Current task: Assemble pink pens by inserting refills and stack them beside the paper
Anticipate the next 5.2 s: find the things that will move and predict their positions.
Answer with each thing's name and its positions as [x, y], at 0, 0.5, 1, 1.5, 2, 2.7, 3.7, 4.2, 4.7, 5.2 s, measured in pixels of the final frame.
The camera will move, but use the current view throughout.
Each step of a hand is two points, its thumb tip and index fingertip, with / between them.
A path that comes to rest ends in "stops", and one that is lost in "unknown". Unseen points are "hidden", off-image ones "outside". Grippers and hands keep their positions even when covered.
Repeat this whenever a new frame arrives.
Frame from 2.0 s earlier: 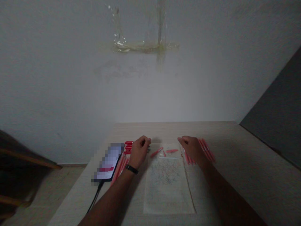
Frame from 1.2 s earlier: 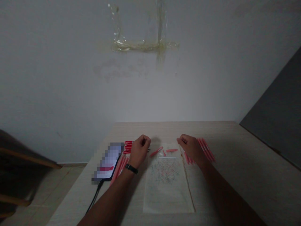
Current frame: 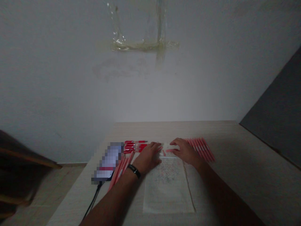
left hand: [160, 162]/[163, 146] [160, 156]/[163, 150] [161, 151]/[162, 153] [162, 150]/[162, 152] [162, 150]/[161, 153] [157, 151]/[159, 151] [158, 151]/[159, 153] [160, 150]/[160, 154] [160, 150]/[161, 151] [160, 150]/[161, 151]
right hand: [173, 150]/[171, 146] [169, 152]/[168, 151] [166, 155]/[166, 155] [166, 154]/[166, 155] [166, 154]/[166, 156] [168, 152]/[169, 152] [168, 154]/[169, 154] [168, 155]/[169, 156] [166, 152]/[167, 152] [166, 152]/[167, 152]

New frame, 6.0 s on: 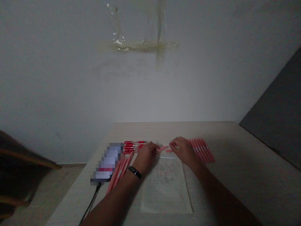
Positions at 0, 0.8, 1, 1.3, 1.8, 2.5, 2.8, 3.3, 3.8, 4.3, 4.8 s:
pink pen barrel: [162, 149] [161, 149] [156, 146] [156, 146] [156, 144] [156, 144] [157, 149] hidden hidden hidden hidden
white pen refill: [167, 158] [167, 158] [167, 158] [167, 158] [167, 158] [166, 157] [165, 157] [164, 152] [165, 151] [161, 148] [162, 148]
right hand: [172, 147]/[171, 146] [169, 148]/[167, 144] [169, 150]/[167, 147] [168, 151]/[168, 153] [170, 156]/[169, 156] [172, 159]/[171, 158] [172, 157]/[171, 158] [171, 153]/[171, 154] [171, 148]/[171, 149] [173, 151]/[173, 153] [174, 153]/[173, 153]

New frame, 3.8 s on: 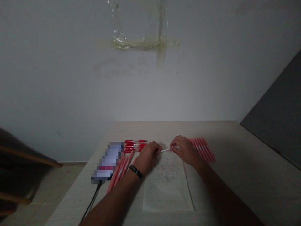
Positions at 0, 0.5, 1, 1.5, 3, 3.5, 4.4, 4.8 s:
pink pen front section: [169, 150] [170, 149] [170, 149] [171, 146] [173, 144] [174, 143] [173, 144] [172, 146]
right hand: [171, 148]/[172, 149] [174, 150]/[174, 153] [174, 152]/[173, 152] [175, 147]/[174, 149] [177, 144]/[175, 145] [178, 143]/[176, 144] [177, 144]/[175, 144] [175, 146]/[173, 146]

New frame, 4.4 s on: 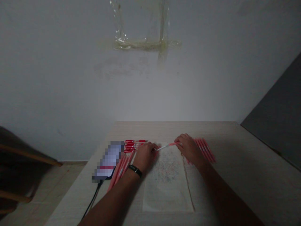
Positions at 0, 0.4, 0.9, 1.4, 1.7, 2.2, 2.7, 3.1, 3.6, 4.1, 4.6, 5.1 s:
pink pen barrel: hidden hidden hidden hidden hidden [159, 150] [157, 143] [158, 145] [160, 147] stops
pink pen front section: [174, 144] [172, 146] [166, 151] [168, 150] [170, 149] [170, 146] [175, 141] [174, 142] [169, 146] stops
white pen refill: [163, 148] [163, 149] [163, 150] [162, 151] [161, 147] [163, 144] [166, 141] [166, 144] hidden hidden hidden hidden
left hand: [155, 151]/[159, 150] [156, 152]/[160, 151] [159, 154]/[164, 150] [160, 151]/[164, 147] [162, 152]/[161, 141] [160, 150]/[158, 147] [155, 147]/[156, 146] [154, 148]/[158, 146] [156, 147]/[160, 147] [155, 147]/[160, 147] [156, 148]/[160, 147] [157, 149]/[161, 150]
right hand: [178, 144]/[176, 144] [175, 146]/[174, 146] [168, 152]/[168, 152] [169, 151]/[168, 151] [169, 150]/[168, 150] [171, 148]/[170, 147] [178, 143]/[175, 143] [178, 143]/[174, 143] [173, 144]/[170, 143] [171, 147]/[172, 146] [172, 146]/[173, 148] [173, 144]/[177, 152]

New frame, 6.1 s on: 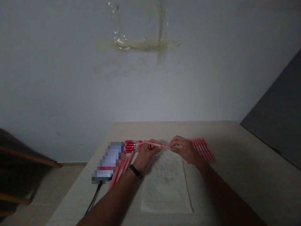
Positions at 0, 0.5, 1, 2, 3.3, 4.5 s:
pink pen barrel: [156, 144] [156, 144] [156, 144] [159, 144] [212, 141] [212, 150]
left hand: [163, 148]/[161, 147] [163, 148]/[161, 146] [161, 147]/[161, 146] [165, 151]/[165, 148] [165, 165]/[168, 157] [165, 164]/[168, 156]
right hand: [171, 149]/[171, 149] [170, 148]/[169, 148] [170, 148]/[169, 149] [166, 153]/[164, 152] [215, 150]/[217, 152] [215, 152]/[215, 154]

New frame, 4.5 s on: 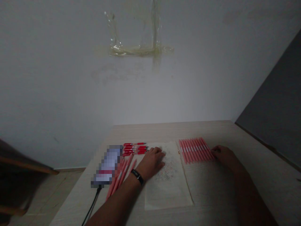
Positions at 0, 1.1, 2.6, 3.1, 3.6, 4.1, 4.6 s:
pink pen: [134, 165] hidden [160, 148] [162, 145] [163, 148] stops
left hand: [163, 165]/[166, 157] [138, 157]/[139, 156] [150, 140]/[152, 141] [155, 144]/[154, 146] [158, 149]/[157, 153] stops
right hand: [212, 151]/[212, 153] [174, 146]/[174, 148] [168, 147]/[169, 153] [171, 144]/[171, 152] stops

